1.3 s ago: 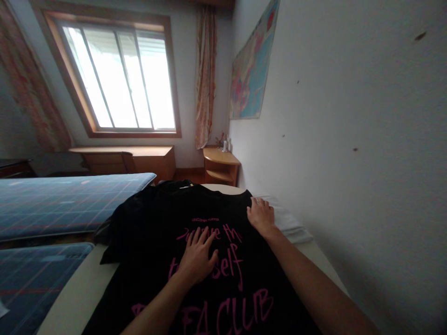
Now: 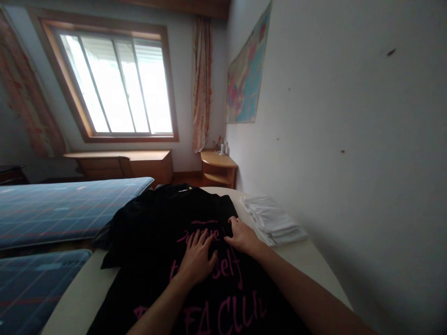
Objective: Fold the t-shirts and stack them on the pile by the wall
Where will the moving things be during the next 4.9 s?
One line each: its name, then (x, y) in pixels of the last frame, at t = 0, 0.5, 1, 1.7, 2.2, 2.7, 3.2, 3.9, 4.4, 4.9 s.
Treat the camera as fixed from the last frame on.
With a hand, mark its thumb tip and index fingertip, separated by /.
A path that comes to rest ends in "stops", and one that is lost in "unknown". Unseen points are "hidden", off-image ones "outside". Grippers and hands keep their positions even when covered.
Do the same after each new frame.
black t-shirt with pink lettering: (204, 272) (205, 276) (204, 277) (195, 277) (194, 273) (200, 268) (211, 274) (203, 294) (201, 294) (201, 288)
left hand: (215, 252)/(214, 234) (221, 228)/(220, 220) (220, 221)/(222, 212) (211, 227)/(216, 217) (228, 224)/(237, 222) (234, 213)/(237, 212) (241, 234)/(238, 220) outside/(212, 299) outside outside/(230, 325)
right hand: (227, 238)/(229, 223) (258, 269)/(253, 255) (259, 301)/(246, 264) (237, 317)/(230, 315) (249, 283)/(254, 282) (256, 268)/(256, 266) (266, 281)/(274, 282) outside outside outside

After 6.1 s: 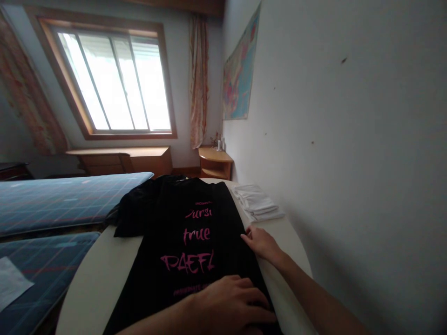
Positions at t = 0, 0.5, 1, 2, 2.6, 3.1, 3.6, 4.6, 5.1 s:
black t-shirt with pink lettering: (194, 253) (194, 253) (195, 252) (194, 248) (193, 247) (198, 242) (201, 240) (214, 238) (213, 238)
left hand: outside/(275, 320) outside outside (166, 202)/(164, 194) (165, 201)/(169, 191) (175, 213)/(187, 201) (179, 220)/(183, 214) (207, 234)/(211, 225) (194, 229)/(194, 221)
right hand: (243, 236)/(246, 236) (237, 224)/(237, 222) (240, 225)/(239, 220) (210, 224)/(211, 213) (197, 218)/(203, 208) (190, 194)/(192, 195) (194, 192)/(198, 184) (204, 197)/(206, 190) (205, 202)/(206, 196)

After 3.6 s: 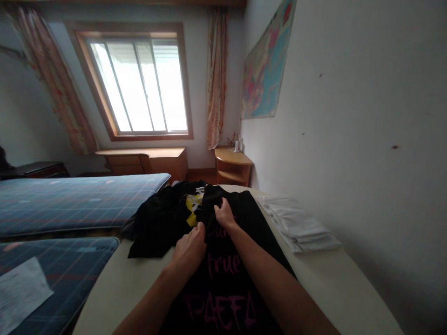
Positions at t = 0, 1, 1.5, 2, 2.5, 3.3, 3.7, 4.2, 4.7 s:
black t-shirt with pink lettering: (225, 266) (242, 265) (241, 266) (240, 251) (240, 255) (244, 277) (246, 280) (248, 278) (246, 269)
left hand: (202, 245)/(206, 236) (237, 269)/(241, 254) (219, 256)/(218, 243) (221, 258)/(217, 241) (226, 292)/(220, 280) outside/(224, 293) outside outside outside/(265, 313)
right hand: (216, 205)/(220, 194) (228, 211)/(229, 202) (229, 217)/(229, 209) (232, 209)/(232, 201) (233, 217)/(232, 212) outside (252, 285)/(249, 285) (256, 297)/(243, 288) (247, 243)/(244, 239)

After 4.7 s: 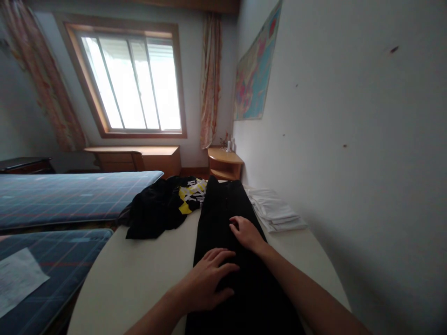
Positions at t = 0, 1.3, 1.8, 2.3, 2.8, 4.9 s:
left hand: (229, 297)/(241, 270) (242, 317)/(254, 292) (239, 313)/(258, 296) (247, 330)/(260, 318) outside unknown
right hand: (231, 224)/(229, 221) (240, 221)/(239, 214) (262, 225)/(260, 227) (247, 233)/(248, 224) (239, 254)/(234, 233) unknown

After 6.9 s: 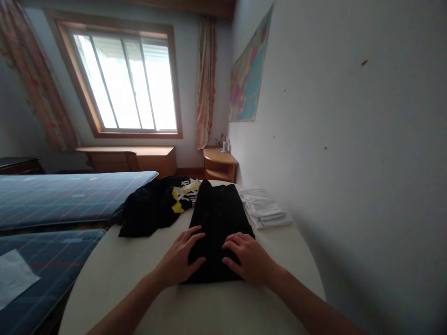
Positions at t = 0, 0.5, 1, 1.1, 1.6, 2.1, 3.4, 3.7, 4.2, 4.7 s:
black t-shirt with pink lettering: (219, 228) (221, 237) (220, 269) (218, 267) (220, 257) (218, 253) (218, 273) (218, 273) (218, 271) (220, 261)
left hand: (200, 260)/(205, 237) (194, 302)/(199, 303) (208, 311)/(213, 307) (209, 254)/(215, 251) (198, 210)/(199, 206) (209, 216)/(212, 209) (212, 255)/(216, 244) (198, 312)/(199, 292) (184, 313)/(194, 300) (199, 209)/(201, 206)
right hand: (225, 261)/(223, 249) (240, 298)/(237, 300) outside (236, 330)/(229, 332) (231, 214)/(226, 209) (223, 211)/(222, 208) (229, 260)/(225, 252) (239, 310)/(238, 290) (243, 311)/(241, 299) (235, 209)/(235, 207)

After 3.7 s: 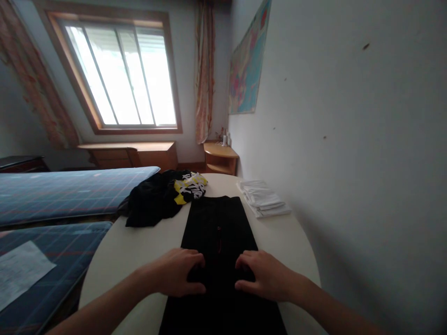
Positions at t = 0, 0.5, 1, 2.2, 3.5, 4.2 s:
black t-shirt with pink lettering: (220, 257) (219, 255) (221, 246) (220, 241) (218, 234) (218, 234)
left hand: (202, 289)/(203, 272) (189, 289)/(198, 279) (200, 199)/(202, 196) (201, 203)/(200, 193) (210, 256)/(214, 238) (204, 241)/(209, 224)
right hand: (239, 287)/(238, 271) (242, 288)/(241, 278) (235, 198)/(235, 197) (229, 197)/(225, 193) (222, 251)/(219, 237) (218, 264)/(219, 239)

